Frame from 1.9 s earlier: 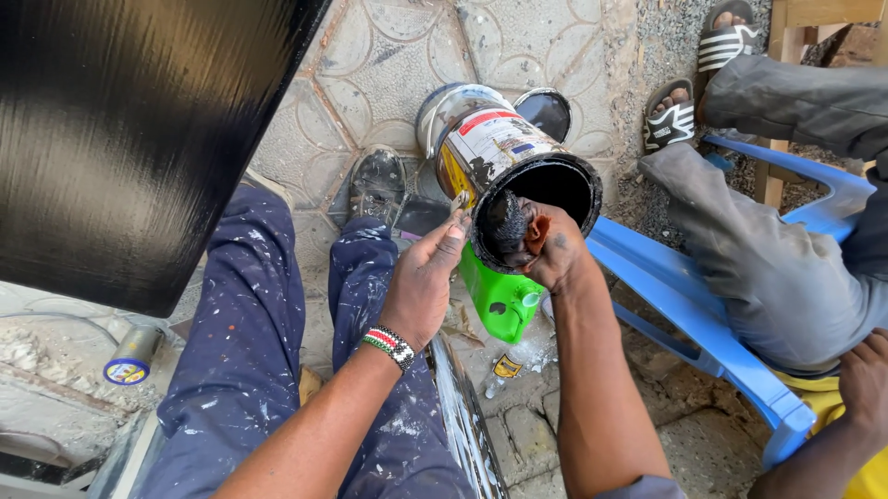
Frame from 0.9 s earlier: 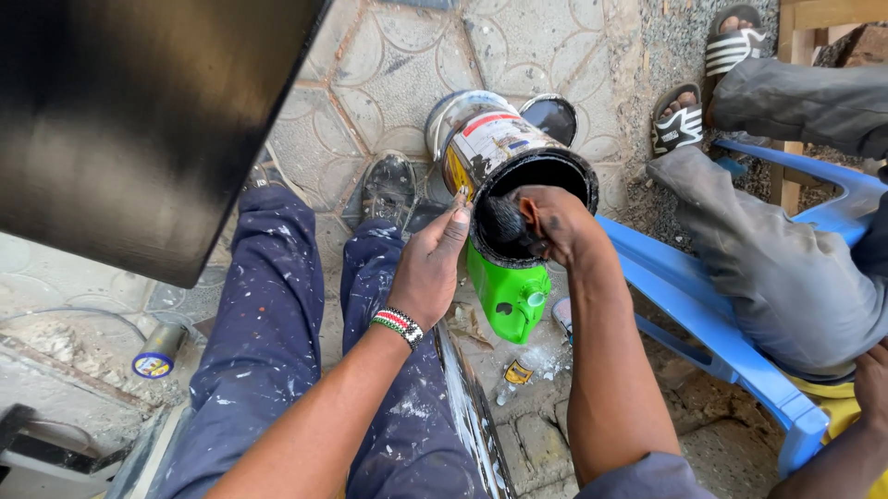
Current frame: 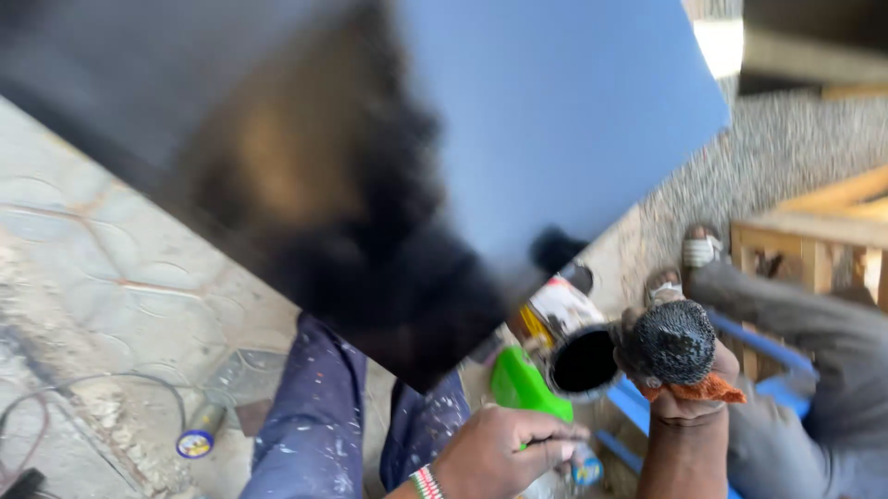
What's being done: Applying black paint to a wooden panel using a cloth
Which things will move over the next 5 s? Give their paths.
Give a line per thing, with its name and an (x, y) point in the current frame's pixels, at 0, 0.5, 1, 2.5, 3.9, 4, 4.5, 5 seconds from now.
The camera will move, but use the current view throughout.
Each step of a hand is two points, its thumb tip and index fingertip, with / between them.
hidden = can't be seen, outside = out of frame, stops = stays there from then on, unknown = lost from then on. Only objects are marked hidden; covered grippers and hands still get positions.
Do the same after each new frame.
paint-soaked orange cloth: (677, 352) (329, 10) (340, 88) (392, 39) outside outside (311, 12) outside
left hand: (565, 442)/(575, 432) outside outside outside outside outside outside outside
right hand: (701, 331)/(645, 302) outside (376, 30)/(371, 29) outside outside outside (354, 6)/outside outside

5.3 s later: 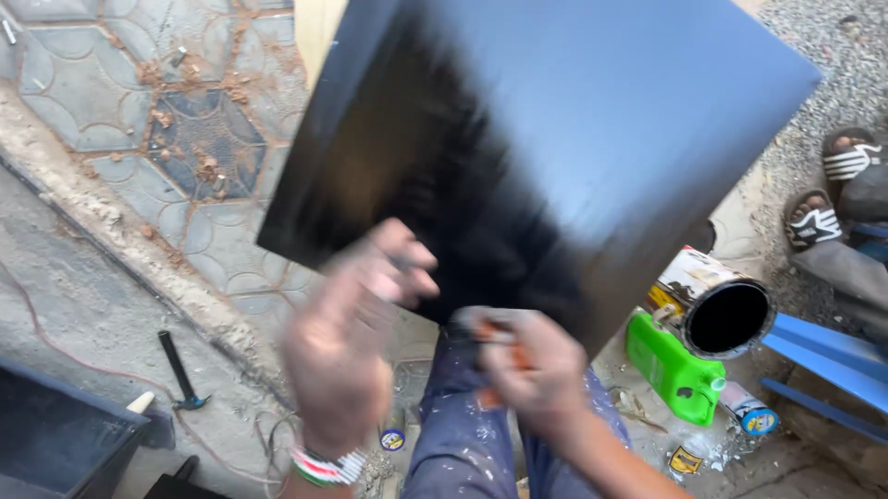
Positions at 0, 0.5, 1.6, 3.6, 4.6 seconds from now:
paint-soaked orange cloth: (486, 344) (716, 319) (695, 319) outside (335, 244)
left hand: (395, 274)/(402, 233) (734, 400)/(719, 392) (703, 343)/(678, 314) (221, 105)/(281, 118) (235, 102)/(307, 133)
right hand: (495, 342)/(488, 317) (722, 315)/(723, 303) (703, 307)/(710, 312) outside (369, 240)/(353, 230)

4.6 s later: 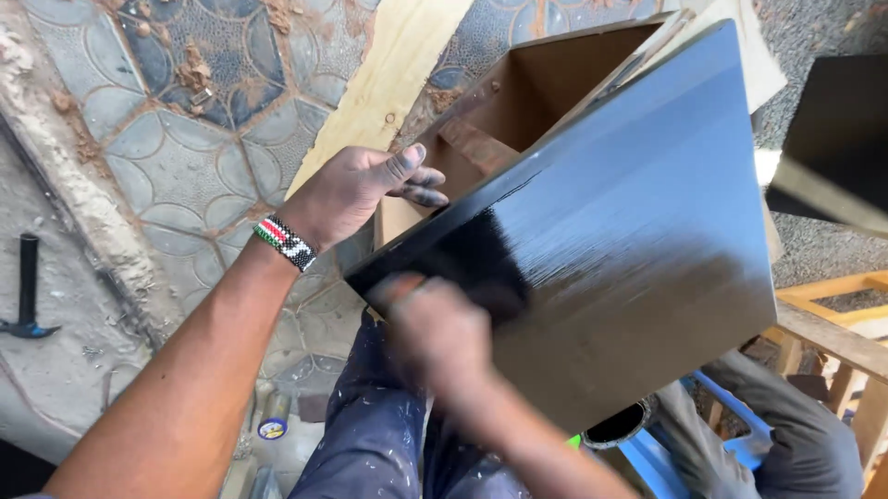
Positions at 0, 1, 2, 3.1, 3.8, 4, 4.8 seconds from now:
paint-soaked orange cloth: (395, 294) (374, 289) (481, 194) (653, 466) (627, 440) (619, 421) (597, 419)
left hand: (416, 157)/(432, 188) (371, 111)/(403, 187) (46, 254)/(206, 184) outside (577, 427)/(574, 416) (592, 436)/(586, 414) (587, 430)/(583, 425)
right hand: (432, 305)/(421, 290) (434, 291)/(426, 296) (485, 195)/(482, 174) (658, 470)/(659, 451) (629, 443)/(630, 432) (620, 424)/(619, 415) (611, 416)/(606, 411)

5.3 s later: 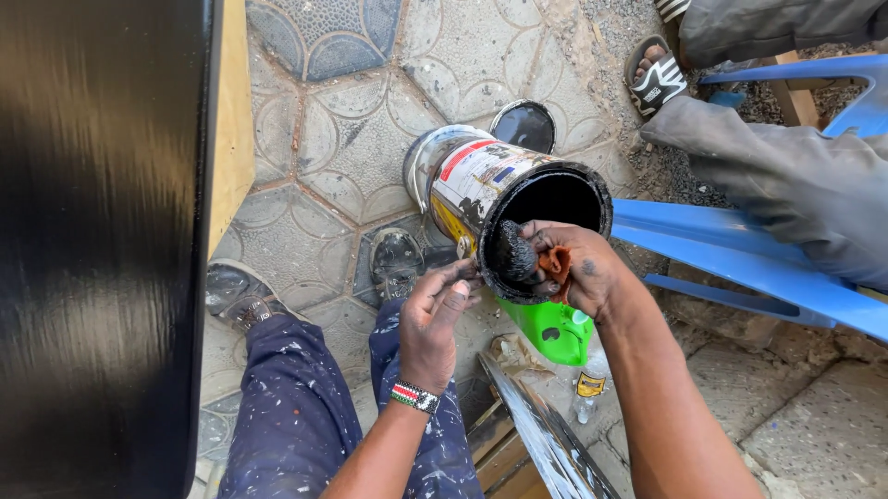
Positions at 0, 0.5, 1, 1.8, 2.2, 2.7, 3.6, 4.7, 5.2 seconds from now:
paint-soaked orange cloth: (527, 259) (541, 253) (546, 265) (547, 260) (535, 262) (538, 278) (559, 254) (550, 270) (548, 291)
left hand: (462, 283)/(469, 263) (455, 283)/(466, 262) (455, 285)/(465, 262) (459, 287)/(466, 264) (457, 288)/(466, 264) (472, 277)/(498, 285) (468, 274)/(494, 282) (472, 280)/(481, 277) (478, 283)/(484, 277)
right hand: (533, 239)/(524, 233) (546, 222)/(541, 230) (544, 231)/(536, 240) (555, 239)/(545, 247) (546, 234)/(538, 245) (530, 271)/(532, 263) (566, 253)/(562, 242) (556, 256)/(548, 247) (547, 263)/(538, 273)

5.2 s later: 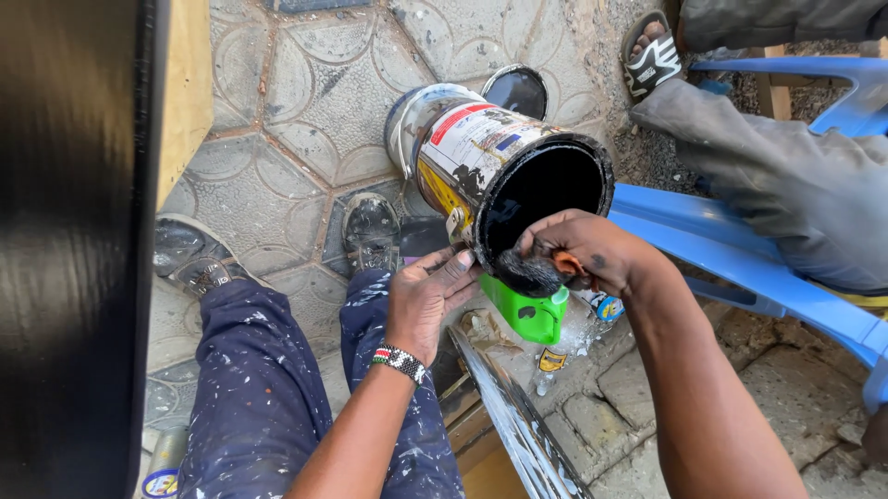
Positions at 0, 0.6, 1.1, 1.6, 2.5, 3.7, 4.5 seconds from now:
paint-soaked orange cloth: (536, 270) (524, 268) (547, 256) (544, 272) outside outside hidden
left hand: (466, 258)/(470, 251) (467, 254)/(475, 250) (467, 251)/(477, 250) (452, 253)/(472, 254) outside outside outside
right hand: (537, 240)/(527, 251) (520, 264)/(517, 263) (548, 228)/(542, 238) (547, 241)/(538, 248) unknown

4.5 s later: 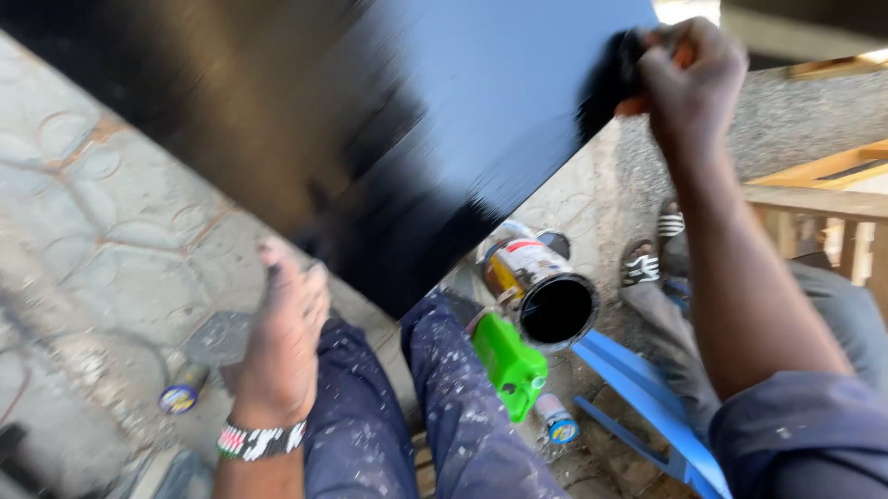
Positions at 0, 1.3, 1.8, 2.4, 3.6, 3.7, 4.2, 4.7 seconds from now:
paint-soaked orange cloth: (627, 72) (364, 277) (556, 326) (544, 294) (542, 318) (545, 314) (579, 314) (497, 163)
left hand: (261, 264)/(281, 251) (186, 211)/(271, 224) (512, 370)/(495, 367) (539, 344)/(515, 327) (523, 292)/(523, 318) (521, 291)/(520, 319) (531, 304)/(526, 294) (339, 305)/(346, 279)
right hand: (663, 47)/(659, 42) (376, 296)/(367, 282) (558, 326)/(556, 313) (549, 287)/(540, 284) (548, 302)/(553, 310) (549, 302)/(554, 310) (590, 295)/(571, 289) (508, 150)/(511, 131)

